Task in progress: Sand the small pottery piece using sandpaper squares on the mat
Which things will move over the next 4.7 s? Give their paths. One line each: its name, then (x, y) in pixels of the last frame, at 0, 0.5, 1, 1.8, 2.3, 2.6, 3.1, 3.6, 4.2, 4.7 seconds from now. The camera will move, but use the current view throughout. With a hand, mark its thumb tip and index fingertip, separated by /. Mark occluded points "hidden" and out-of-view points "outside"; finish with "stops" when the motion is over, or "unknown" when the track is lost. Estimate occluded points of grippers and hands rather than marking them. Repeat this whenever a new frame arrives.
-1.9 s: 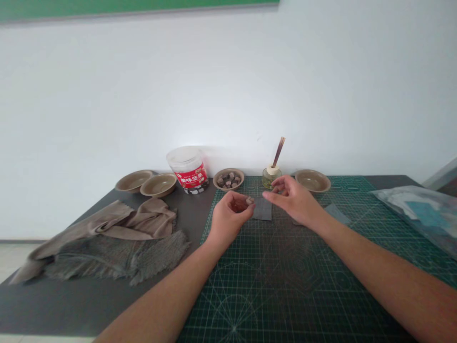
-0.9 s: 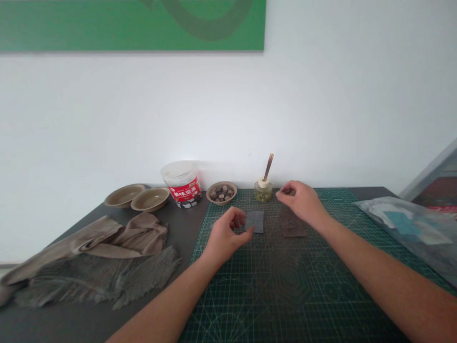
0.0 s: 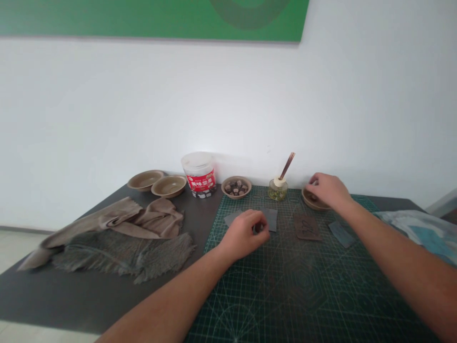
small brown pottery piece: hidden hidden hidden (275, 229) (269, 223) (270, 225) (272, 227) (276, 232) (285, 227) (285, 226)
gray sandpaper square: (342, 233) (342, 233) (342, 233) (342, 233) (344, 231) (345, 229) (349, 239) (306, 232) (314, 226) (296, 224)
left hand: (266, 229)/(265, 231) (268, 244)/(269, 247) (270, 246)/(270, 248) (280, 237)/(281, 231) (270, 222)/(273, 224) (273, 226)/(273, 225) (276, 234)/(272, 227) (280, 237)/(277, 232) (291, 230)/(283, 231) (289, 229)/(286, 230)
right hand: (307, 187)/(310, 187) (228, 190)/(229, 185) (227, 190)/(228, 186) (281, 229)/(283, 223) (319, 227)/(318, 216) (340, 234)/(336, 225) (341, 244)/(349, 243) (299, 224)/(303, 216) (308, 221)/(305, 217) (296, 231)/(285, 216)

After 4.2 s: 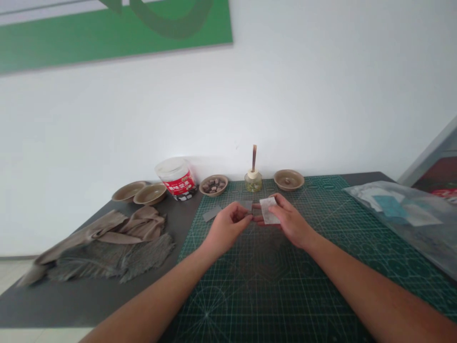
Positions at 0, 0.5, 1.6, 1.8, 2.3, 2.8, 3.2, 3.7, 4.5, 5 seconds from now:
small brown pottery piece: (249, 215) (251, 215) (252, 206) (251, 211) (249, 205) (251, 211) (254, 209) (251, 208) (258, 215) (257, 215)
gray sandpaper square: (269, 211) (256, 211) (257, 206) (255, 210) (266, 201) (255, 211) (262, 212) (269, 212) (266, 213) (265, 214)
left hand: (254, 217)/(248, 219) (255, 217)/(252, 218) (254, 210)/(251, 212) (256, 213)/(251, 215) (252, 207)/(247, 208) (255, 214)/(248, 217) (256, 212)/(248, 216) (253, 212)/(243, 213) (261, 221)/(253, 216) (259, 220)/(257, 210)
right hand: (267, 207)/(266, 204) (260, 218)/(249, 205) (266, 214)/(250, 198) (263, 214)/(249, 198) (270, 206)/(260, 193) (261, 216)/(250, 204) (262, 215)/(254, 202) (266, 215)/(267, 214) (262, 219)/(260, 215) (262, 219)/(257, 217)

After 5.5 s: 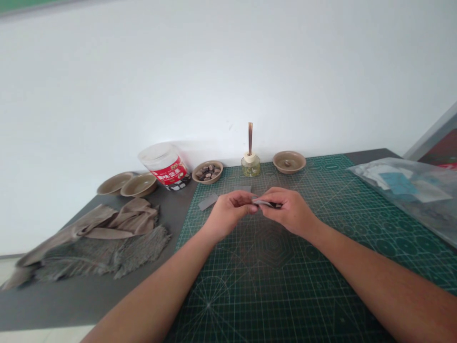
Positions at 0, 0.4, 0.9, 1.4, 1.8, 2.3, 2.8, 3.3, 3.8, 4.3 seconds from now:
small brown pottery piece: (255, 204) (256, 205) (256, 205) (254, 207) (254, 205) (254, 200) (249, 201) (247, 200) stops
gray sandpaper square: (264, 202) (266, 202) (265, 203) (264, 206) (264, 204) (271, 190) (254, 198) (250, 198) (265, 190) (252, 194)
left hand: (258, 209)/(257, 203) (258, 209)/(256, 205) (258, 212)/(257, 206) (257, 211)/(257, 205) (259, 211)/(257, 207) (256, 205)/(250, 200) (253, 204)/(253, 199) (251, 201)/(247, 203) stops
right hand: (261, 207)/(254, 204) (261, 207)/(253, 204) (260, 209)/(253, 204) (259, 210)/(252, 205) (260, 208)/(252, 203) (268, 195)/(262, 191) (259, 205)/(247, 194) (258, 202)/(246, 189) (268, 194)/(257, 181) (258, 203)/(246, 189)

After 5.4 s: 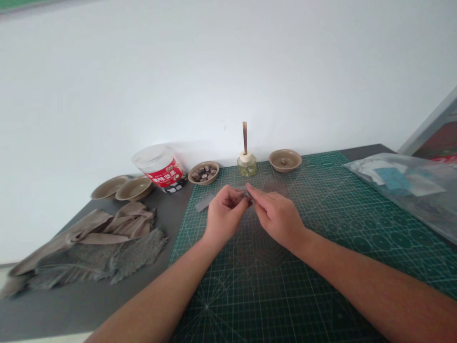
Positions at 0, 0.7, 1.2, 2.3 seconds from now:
small brown pottery piece: (247, 197) (245, 196) (235, 186) (247, 207)
gray sandpaper square: (252, 196) (256, 196) (256, 206) (258, 206)
left hand: (250, 199)/(241, 204) (252, 198)/(249, 192) (240, 193)/(237, 185) (250, 212)/(247, 207)
right hand: (257, 202)/(246, 188) (260, 203)/(252, 198) (255, 208)/(255, 207) (253, 211)/(246, 208)

